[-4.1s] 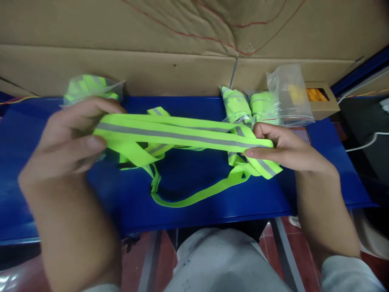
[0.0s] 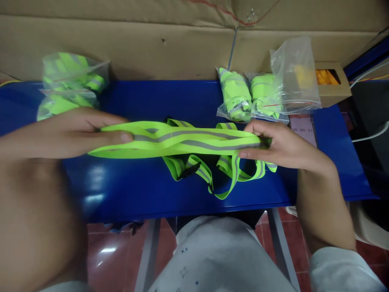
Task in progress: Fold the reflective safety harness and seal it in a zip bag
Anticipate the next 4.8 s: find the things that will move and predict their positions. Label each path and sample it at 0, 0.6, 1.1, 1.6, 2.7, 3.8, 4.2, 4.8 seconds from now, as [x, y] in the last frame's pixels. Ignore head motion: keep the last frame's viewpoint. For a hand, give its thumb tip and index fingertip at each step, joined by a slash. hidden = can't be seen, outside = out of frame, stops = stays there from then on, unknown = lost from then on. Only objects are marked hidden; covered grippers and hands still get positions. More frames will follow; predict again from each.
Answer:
neon green reflective safety harness: [191, 144] [199, 147] [223, 148] [219, 151] [203, 146] [206, 136] [205, 143] [205, 147]
left hand: [135, 136]/[131, 135] [160, 147]/[158, 142] [232, 159]/[223, 142] unknown
right hand: [238, 155]/[248, 147] [237, 146]/[246, 144] [238, 149]/[244, 140] [252, 148]/[246, 138] [247, 161]/[245, 148] [267, 114]/[285, 108] [255, 123]/[254, 107] [249, 123]/[249, 102]

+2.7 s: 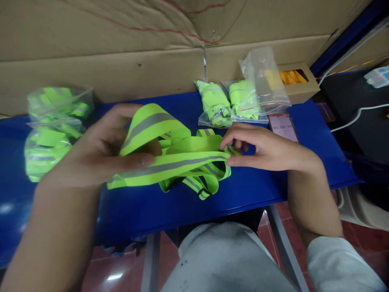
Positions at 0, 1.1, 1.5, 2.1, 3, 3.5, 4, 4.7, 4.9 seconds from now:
neon green reflective safety harness: [179, 158] [182, 148] [181, 154] [181, 159] [176, 148] [191, 163] [169, 162] [196, 129] [217, 99]
left hand: [170, 143]/[172, 106] [164, 167]/[161, 130] [164, 169]/[165, 130] [153, 177]/[159, 140] [136, 148]/[115, 101] [187, 157]/[183, 92] [194, 137]/[177, 128] [205, 145]/[194, 147] [199, 151]/[199, 140]
right hand: [226, 165]/[224, 153] [235, 120]/[249, 113] [225, 130]/[224, 116] [222, 130]/[221, 111] [257, 134]/[236, 121] [218, 150]/[200, 130] [201, 116]/[185, 109] outside/[264, 11] unknown

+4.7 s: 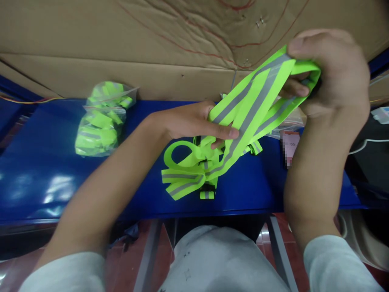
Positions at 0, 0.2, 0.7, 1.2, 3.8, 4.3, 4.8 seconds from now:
neon green reflective safety harness: [234, 130] [256, 111] [262, 109] [224, 126] [207, 143] [209, 147] [208, 151]
left hand: [243, 141]/[226, 144] [237, 145]/[232, 139] [237, 135]/[245, 126] [215, 152]/[240, 134] [147, 79]/[143, 87] [149, 91]/[144, 99] [150, 100]/[144, 94]
right hand: [287, 50]/[299, 65] outside/[357, 52] [388, 7]/[375, 22] outside/[281, 50] [270, 205]/[255, 189] [280, 187]/[274, 190] [286, 192]/[287, 169]

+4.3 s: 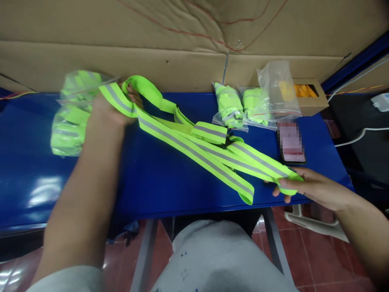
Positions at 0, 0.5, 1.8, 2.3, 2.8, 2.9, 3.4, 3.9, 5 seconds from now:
neon green reflective safety harness: [201, 142] [199, 146] [192, 144] [184, 148] [185, 153] [187, 151] [194, 145] [189, 144] [185, 152]
left hand: [130, 80]/[127, 91] [132, 91]/[125, 85] [220, 149]/[214, 141] [147, 143]/[160, 117] unknown
right hand: [276, 182]/[270, 184] [282, 186]/[283, 163] [240, 149]/[237, 152] [231, 145]/[225, 138] [234, 155]/[218, 148] [225, 153]/[218, 140] [262, 113]/[254, 131] [244, 127]/[238, 122] [221, 165]/[229, 165]

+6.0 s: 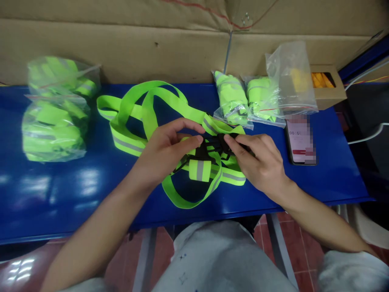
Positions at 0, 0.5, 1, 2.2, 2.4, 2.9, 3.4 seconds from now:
neon green reflective safety harness: [179, 146] [172, 145] [183, 148] [182, 156] [185, 155] [187, 153] [184, 154]
left hand: [207, 139]/[204, 133] [213, 144]/[209, 141] [197, 129]/[215, 133] [184, 122]/[181, 131] [200, 131]/[193, 123] [182, 150]/[191, 127] [177, 131]/[182, 104]
right hand: [235, 152]/[221, 139] [230, 159]/[215, 150] [232, 152]/[223, 148] [238, 143]/[230, 143] [238, 137]/[230, 137] [249, 128]/[238, 129] [246, 146]/[239, 122]

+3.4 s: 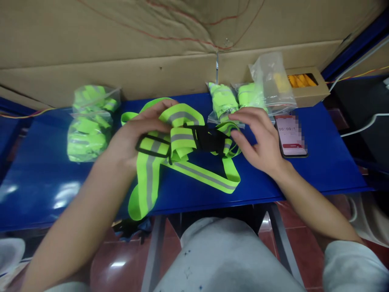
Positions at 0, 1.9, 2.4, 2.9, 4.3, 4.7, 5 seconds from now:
neon green reflective safety harness: [179, 146] [216, 106] [228, 103] [214, 137] [211, 153] [214, 152] [211, 153]
left hand: [173, 129]/[177, 109] [230, 138]/[253, 122] [200, 169]/[228, 147] [181, 159]/[192, 138] [163, 113]/[169, 112] [161, 119]/[169, 112] unknown
right hand: [228, 138]/[222, 120] outside unknown

